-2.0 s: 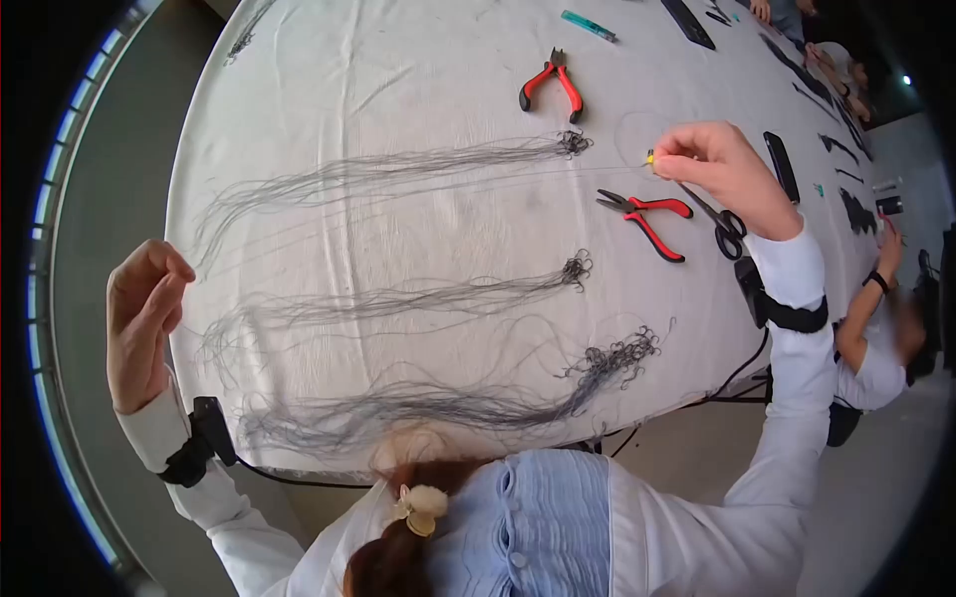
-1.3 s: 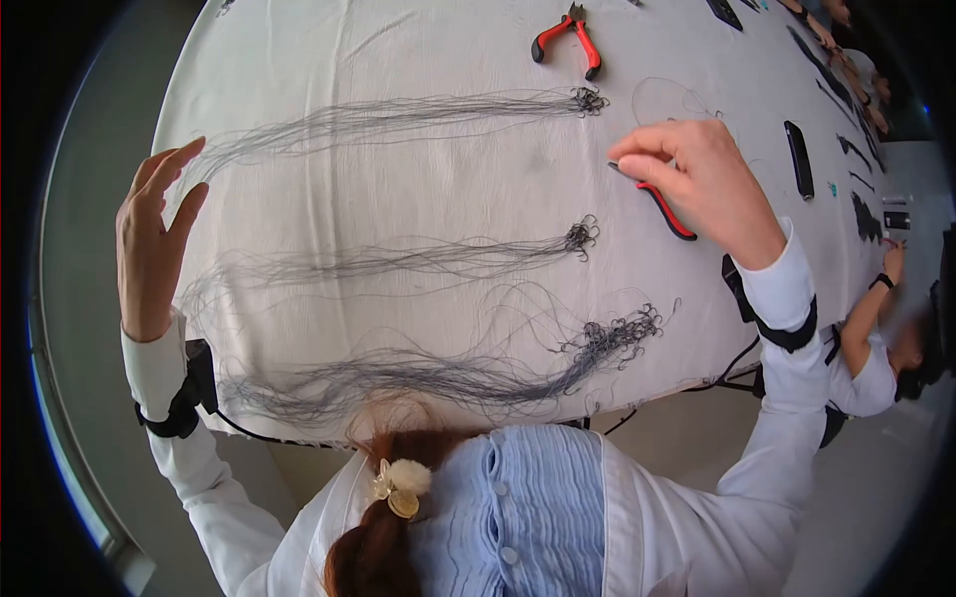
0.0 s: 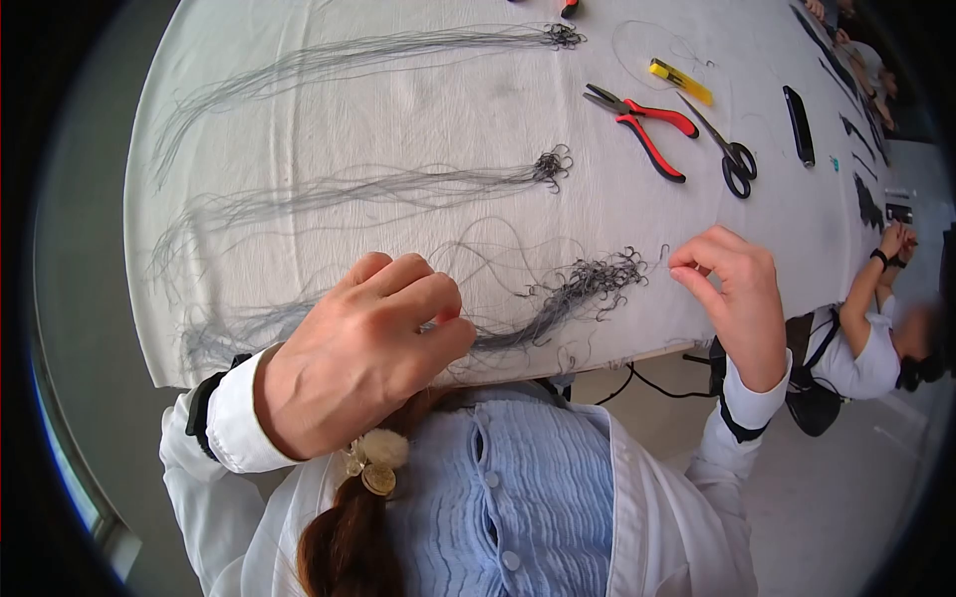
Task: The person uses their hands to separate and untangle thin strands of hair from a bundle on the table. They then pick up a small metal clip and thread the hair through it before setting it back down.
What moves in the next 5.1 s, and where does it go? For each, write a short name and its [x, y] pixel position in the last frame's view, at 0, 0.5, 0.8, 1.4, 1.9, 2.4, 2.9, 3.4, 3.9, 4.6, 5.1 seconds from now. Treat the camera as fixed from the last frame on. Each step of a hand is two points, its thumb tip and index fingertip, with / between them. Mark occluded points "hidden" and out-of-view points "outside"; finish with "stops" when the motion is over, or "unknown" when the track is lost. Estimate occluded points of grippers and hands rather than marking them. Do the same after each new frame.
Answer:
fishing hook with thin line: [669, 269] [663, 251] [679, 280] [673, 274] [585, 217] [571, 233] [618, 221] [622, 228] [640, 219] [630, 238] [672, 242]
thick tangled bundle of hooked lines: [485, 342] [485, 342] [485, 342] [514, 334] [558, 292] [557, 289] [578, 297] [590, 304] [600, 292] [591, 300] [598, 294]
left hand: [429, 358]/[450, 332] [459, 311]/[484, 273] [543, 327]/[607, 249] [511, 311]/[525, 297] [529, 327]/[536, 315] [515, 340]/[528, 325] [523, 349]/[523, 334] [529, 360]/[527, 345] [532, 358]/[528, 341] [570, 330]/[595, 284] [553, 339]/[579, 319]
right hand: [682, 270]/[687, 263] [687, 243]/[695, 239] [692, 277]/[701, 275] [686, 274]/[692, 267] [604, 216]/[608, 207] [586, 229]/[598, 224] [630, 223]/[630, 204] [636, 226]/[629, 219] [656, 220]/[652, 214] [643, 236]/[635, 228] [682, 238]/[686, 230]

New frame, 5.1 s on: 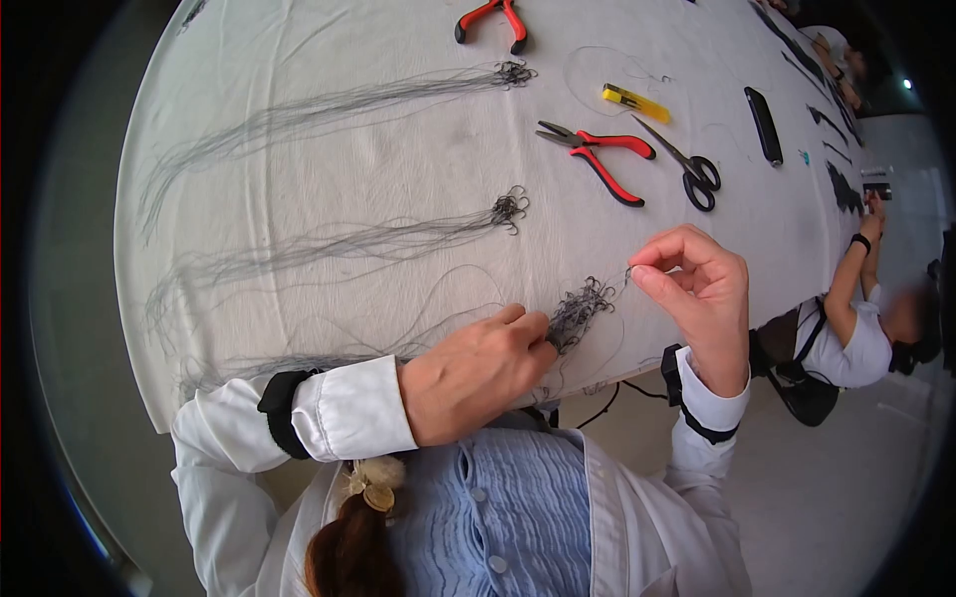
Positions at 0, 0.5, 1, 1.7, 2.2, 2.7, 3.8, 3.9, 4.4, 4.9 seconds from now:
fishing hook with thin line: [627, 273] [593, 285] [610, 294] [584, 313] [638, 306] [667, 293] [666, 316] [674, 318] [667, 299] [643, 324]
thick tangled bundle of hooked lines: [562, 328] [531, 343] [564, 319] [479, 381] [479, 381] [479, 381] [479, 381] [479, 381] [550, 340] [404, 374]
left hand: [521, 375]/[544, 354] [545, 360]/[546, 337] [547, 351]/[542, 333] [577, 351]/[574, 330] [561, 331]/[557, 329] [555, 319]/[550, 321] [501, 328]/[490, 297] [462, 279]/[448, 258] [493, 396]/[494, 383] [618, 339]/[617, 316]
right hand: [637, 268]/[640, 260] [604, 283]/[605, 258] [617, 295]/[619, 286] [600, 309]/[590, 303] [656, 304]/[658, 302] [680, 296]/[685, 290] [684, 314]/[684, 310] [692, 315]/[693, 312] [685, 300]/[686, 293] [665, 325]/[662, 314]

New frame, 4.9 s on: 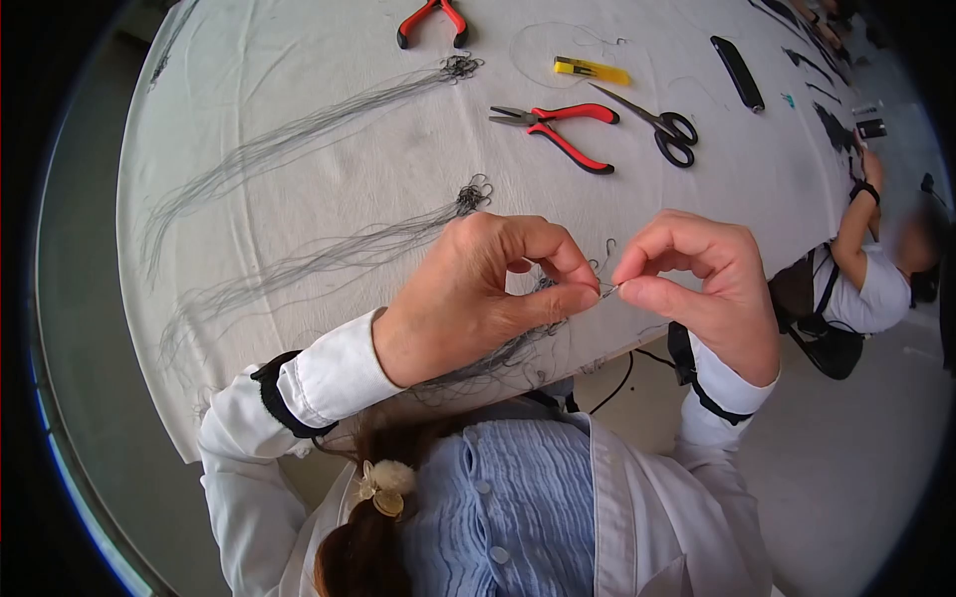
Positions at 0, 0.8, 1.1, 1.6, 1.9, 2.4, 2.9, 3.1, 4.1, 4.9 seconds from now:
fishing hook with thin line: [608, 291] [754, 252] [548, 336] [451, 215] [360, 201] [332, 176] [307, 167] [330, 164] [339, 180] [343, 182]
left hand: [583, 311]/[582, 287] [609, 375]/[632, 308] [244, 456]/[300, 474] [124, 391]/[120, 381] [242, 334]/[251, 227] [312, 200]/[321, 198] [288, 184]/[286, 185] [306, 193]/[294, 189] [316, 199]/[314, 203] [323, 203]/[313, 186]
right hand: [631, 288]/[625, 277] [787, 215]/[781, 215] [849, 177]/[839, 163] [639, 63]/[637, 61] [372, 190]/[364, 170] [361, 165]/[345, 149] [355, 161]/[316, 140] [354, 172]/[343, 156] [389, 181]/[334, 151] [371, 181]/[374, 175]

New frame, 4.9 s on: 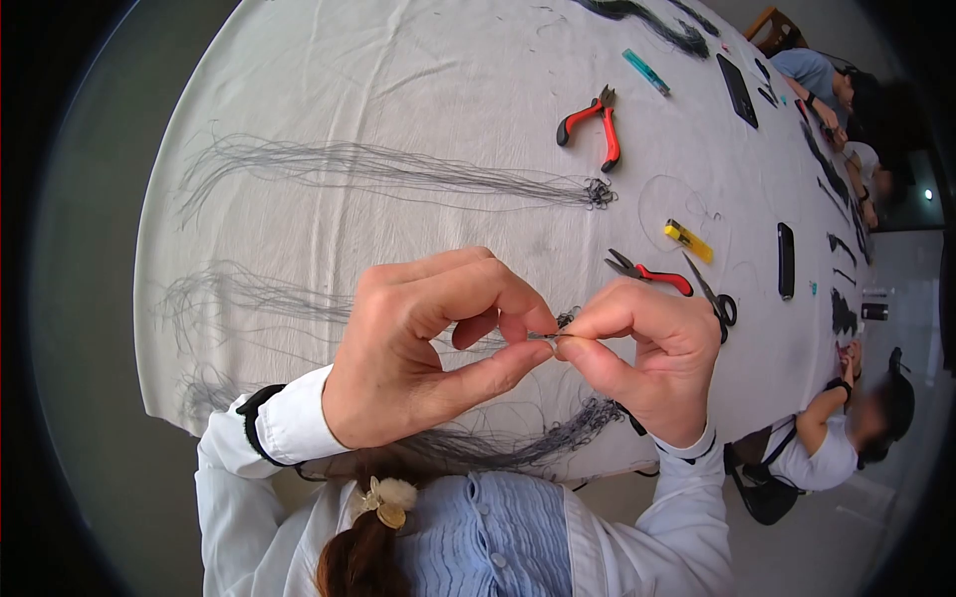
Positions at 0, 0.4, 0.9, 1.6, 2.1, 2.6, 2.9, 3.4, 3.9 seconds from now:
left hand: [529, 350]/[530, 333] [522, 350]/[512, 342] [512, 347]/[531, 340] [530, 356]/[521, 342] [525, 350]/[516, 341] [529, 351]/[524, 348] [529, 335]/[516, 337] [531, 333]/[509, 345] [518, 325]/[496, 334]
right hand: [568, 343]/[574, 341] [570, 343]/[575, 336] [553, 359]/[557, 368] [570, 350]/[572, 342] [576, 350]/[573, 340] [563, 352]/[574, 349] [547, 353]/[557, 336] [556, 346]/[553, 342] [574, 331]/[581, 312]

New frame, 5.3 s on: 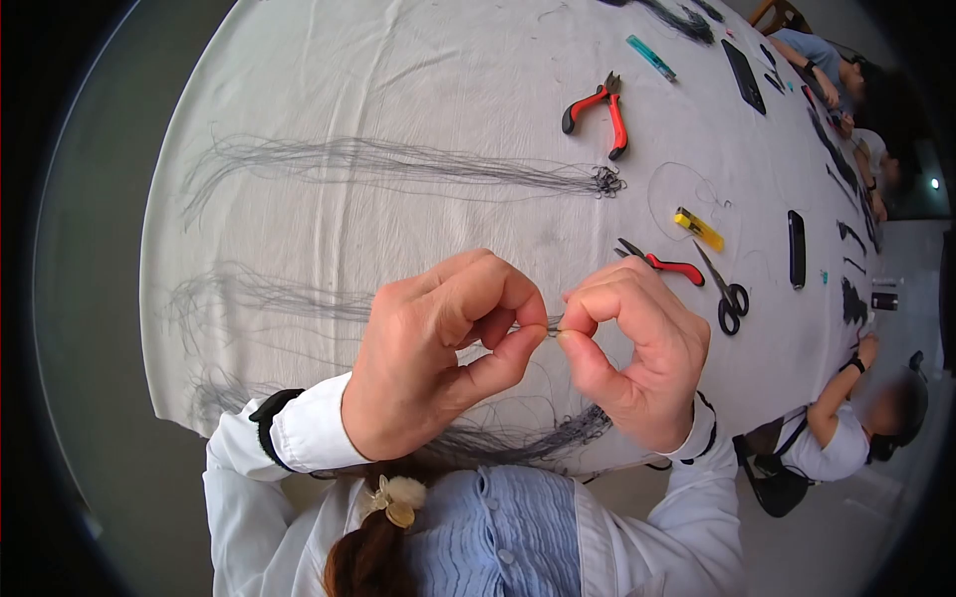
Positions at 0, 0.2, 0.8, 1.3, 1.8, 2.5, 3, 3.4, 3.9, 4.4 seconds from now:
fishing hook with thin line: [553, 331] [557, 344] [559, 347] [556, 356] [557, 339] [556, 342] [553, 333] [544, 344] [550, 335] [621, 337]
left hand: [523, 334]/[519, 324] [538, 341]/[534, 346] [540, 339]/[538, 350] [542, 348]/[539, 364] [537, 347]/[527, 337] [504, 328]/[528, 322] [543, 331]/[536, 331] [530, 320]/[532, 343] [521, 348]/[518, 336] [237, 332]/[218, 328]
right hand: [564, 338]/[577, 322] [570, 330]/[582, 325] [582, 339]/[585, 326] [560, 349]/[582, 337] [578, 340]/[589, 335] [573, 348]/[580, 342] [579, 323]/[588, 321] [571, 330]/[579, 329] [568, 338]/[575, 336] [635, 328]/[638, 333]

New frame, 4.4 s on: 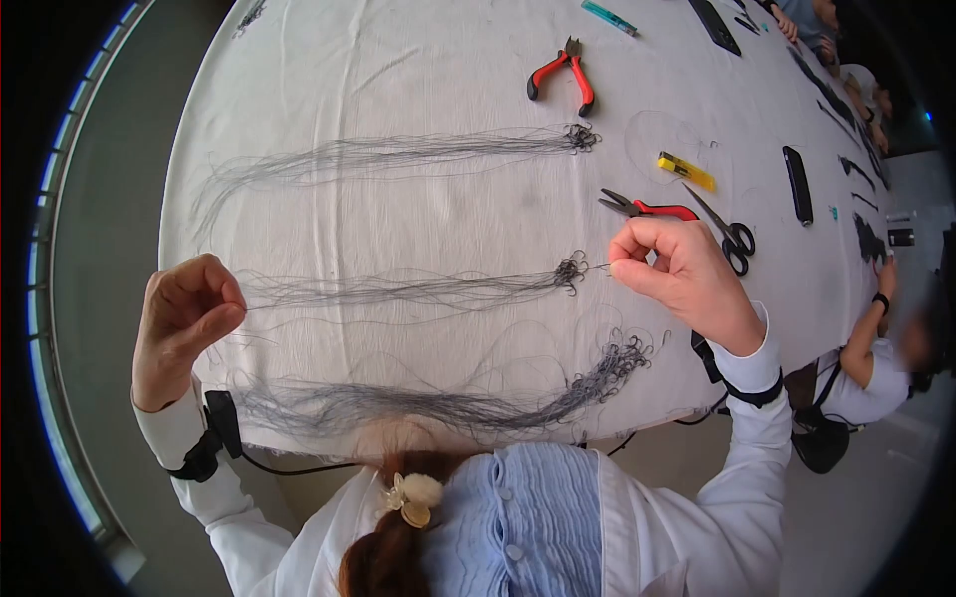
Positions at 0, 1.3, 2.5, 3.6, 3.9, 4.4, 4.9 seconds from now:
fishing hook with thin line: hidden hidden [598, 394] [521, 289] [507, 293] [507, 281] [509, 291]
left hand: [242, 312]/[227, 313] [225, 345]/[229, 329] [581, 420]/[586, 379] [493, 303]/[483, 291] [479, 297]/[475, 296] [485, 288]/[488, 293] [482, 302]/[478, 284]
right hand: [619, 265]/[625, 271] [676, 334]/[665, 315] [609, 390]/[627, 341] [543, 285]/[554, 200] [530, 298]/[540, 208] [543, 282]/[549, 235] [538, 297]/[571, 211]

